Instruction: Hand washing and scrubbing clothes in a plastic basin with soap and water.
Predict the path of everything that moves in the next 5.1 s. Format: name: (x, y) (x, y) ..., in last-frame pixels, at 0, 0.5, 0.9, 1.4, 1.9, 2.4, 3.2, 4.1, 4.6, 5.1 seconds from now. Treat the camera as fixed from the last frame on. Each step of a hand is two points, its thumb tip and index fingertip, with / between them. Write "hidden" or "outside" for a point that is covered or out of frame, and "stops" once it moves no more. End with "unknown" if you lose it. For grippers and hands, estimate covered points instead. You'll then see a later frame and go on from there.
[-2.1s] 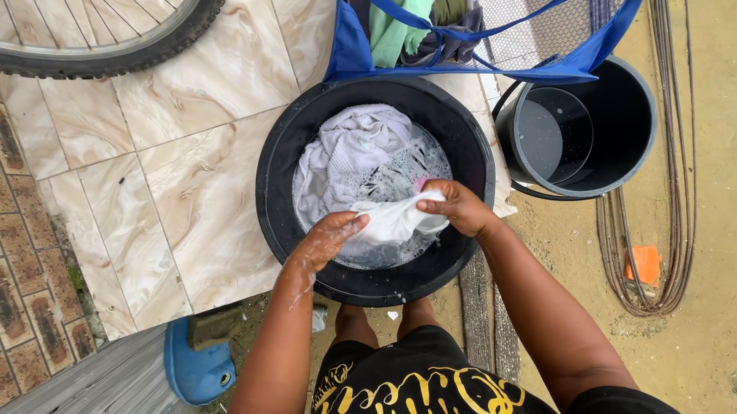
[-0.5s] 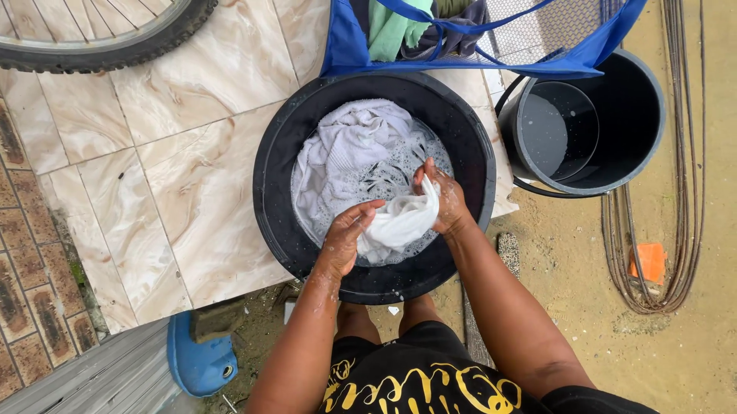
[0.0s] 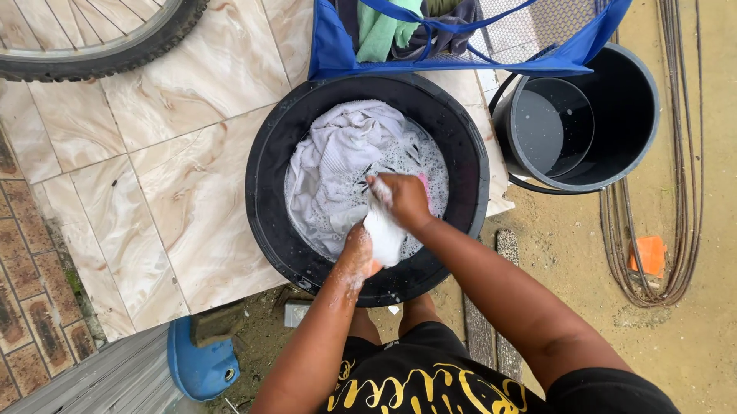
small white cloth: (383, 230) (361, 224) (363, 227) (377, 222) (369, 229) (378, 224) (376, 210) (382, 236) (374, 220) (382, 233)
left hand: (371, 211)/(388, 214) (319, 271)/(339, 228) (334, 197)/(346, 197) (347, 200)/(354, 197) (337, 202)/(351, 212) (357, 190)/(359, 204) (351, 190)/(340, 180) (390, 222)/(403, 240) (366, 219)/(381, 219) (355, 196)/(361, 189)
right hand: (367, 181)/(382, 194) (433, 203)/(432, 200) (318, 243)/(325, 249) (373, 197)/(370, 197) (319, 248)/(336, 248) (380, 179)/(388, 179) (399, 168)/(403, 170) (378, 203)/(377, 186) (363, 223)/(378, 207) (364, 202)/(367, 206)

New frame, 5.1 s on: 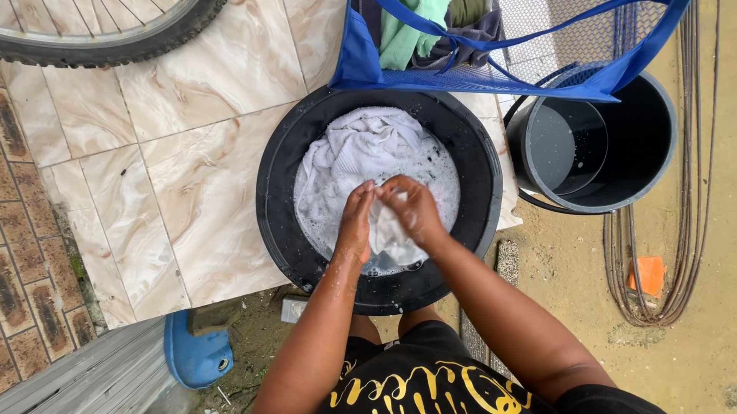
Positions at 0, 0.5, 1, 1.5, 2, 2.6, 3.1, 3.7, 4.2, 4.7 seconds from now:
small white cloth: (390, 228) (398, 230) (380, 214) (387, 205) (378, 234) (382, 245) (389, 216) (394, 229) (408, 222) (402, 245)
left hand: (367, 189)/(373, 183) (363, 192)/(405, 203) (352, 197)/(355, 203) (311, 178)/(323, 183) (370, 208)/(382, 210) (357, 209)/(352, 195) (355, 190)/(358, 200) (373, 232)/(393, 240) (408, 241)/(408, 240) (398, 221)/(418, 216)
right hand: (376, 195)/(379, 199) (400, 163)/(390, 184) (404, 195)/(401, 169) (437, 179)/(432, 179) (374, 192)/(381, 189) (388, 208)/(390, 185) (412, 193)/(415, 179) (366, 256)/(377, 268) (414, 193)/(409, 194) (391, 275)/(409, 285)

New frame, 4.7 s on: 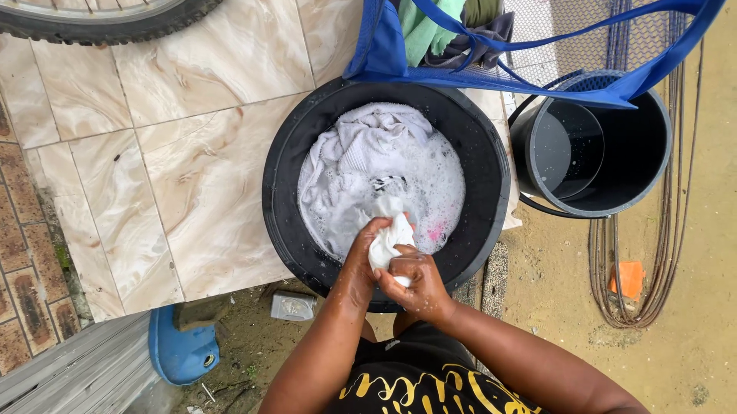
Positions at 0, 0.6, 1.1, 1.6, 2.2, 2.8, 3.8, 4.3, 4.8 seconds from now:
small white cloth: (391, 244) (393, 231) (406, 238) (383, 200) (433, 243) (391, 197) (537, 211) (560, 150) (560, 150)
left hand: (387, 219)/(407, 215) (401, 244)/(409, 232) (390, 245)/(431, 244) (419, 223)/(421, 219) (421, 254)/(460, 243) (421, 219)/(405, 206) (533, 251)/(527, 193) (440, 209)/(440, 191) (351, 233)/(337, 212)
right hand: (380, 274)/(398, 284) (389, 183)/(375, 186) (409, 216)/(403, 199) (376, 186)/(379, 174) (523, 256)/(463, 226) (375, 187)/(389, 187) (564, 206)/(537, 190) (527, 207)/(515, 193) (427, 191)/(427, 171)

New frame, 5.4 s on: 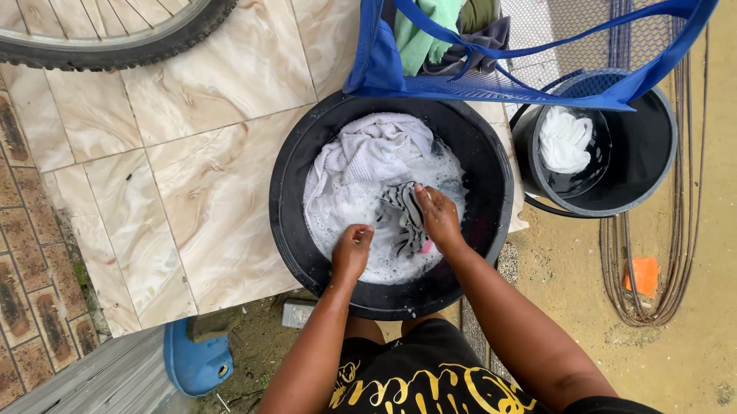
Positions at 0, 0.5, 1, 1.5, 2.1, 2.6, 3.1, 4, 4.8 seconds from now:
black and white striped garment: (405, 213) (368, 229) (369, 227) (362, 230) (376, 224) (377, 225) (383, 221) (378, 246) (372, 258)
pink soap bar: (426, 246) (426, 246) (421, 227) (416, 207) (423, 217) (338, 271) (363, 247) (391, 234) (380, 229)
left hand: (372, 230)/(366, 230) (363, 220)/(384, 219) (353, 226)/(363, 218) (352, 223)/(372, 217) (377, 236)/(371, 224) (326, 284)/(310, 250) (346, 253)/(363, 232) (374, 239)/(383, 237) (366, 232)/(388, 222)
right hand: (417, 187)/(412, 201) (366, 214)/(364, 208) (417, 210)/(436, 180) (401, 215)/(405, 195) (397, 227)/(398, 212) (332, 285)/(314, 250) (348, 261)/(348, 237) (362, 241)/(370, 221) (369, 231)/(375, 208)

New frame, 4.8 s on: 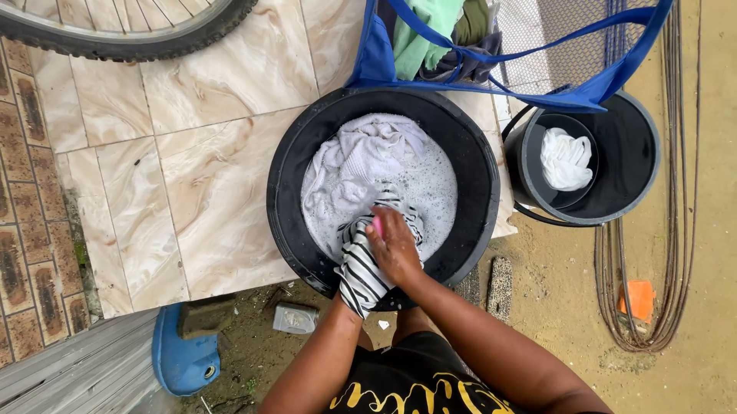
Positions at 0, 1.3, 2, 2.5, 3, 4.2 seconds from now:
black and white striped garment: (368, 255) (368, 243) (373, 232) (402, 250) (379, 259) (392, 236)
left hand: (364, 233)/(386, 224) (370, 232)/(380, 222) (319, 225)/(323, 206) (393, 251)/(390, 242) (371, 227)/(379, 232) (360, 254)/(372, 246)
right hand: (367, 228)/(373, 206) (414, 196)/(404, 200) (434, 234)/(434, 219) (425, 208)/(417, 219) (365, 216)/(369, 216) (354, 257)/(358, 257)

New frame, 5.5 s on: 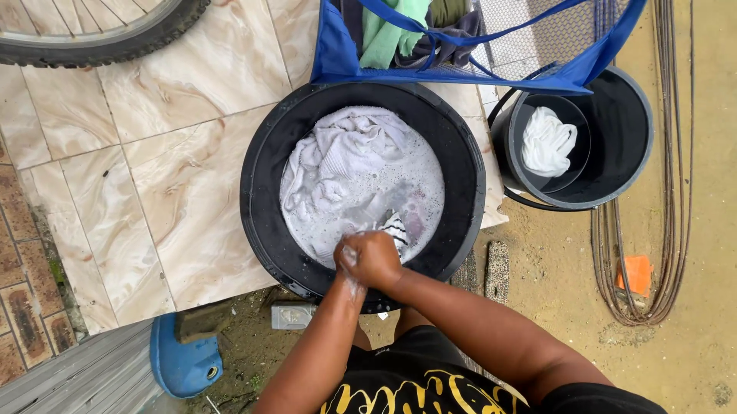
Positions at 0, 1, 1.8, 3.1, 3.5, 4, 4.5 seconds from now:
black and white striped garment: (389, 233) (379, 213) (391, 240) (424, 243) (390, 240) (382, 269) (404, 246)
left hand: (359, 234)/(368, 233) (360, 239)/(357, 209) (366, 233)/(362, 230) (371, 265)/(360, 241) (354, 211)/(363, 207) (384, 227)/(401, 222) (389, 257)/(387, 249)
right hand: (351, 241)/(353, 236) (366, 255)/(374, 248) (412, 219)/(411, 216) (463, 219)/(435, 215) (370, 241)/(370, 248) (372, 247)/(379, 248) (416, 209)/(409, 219)

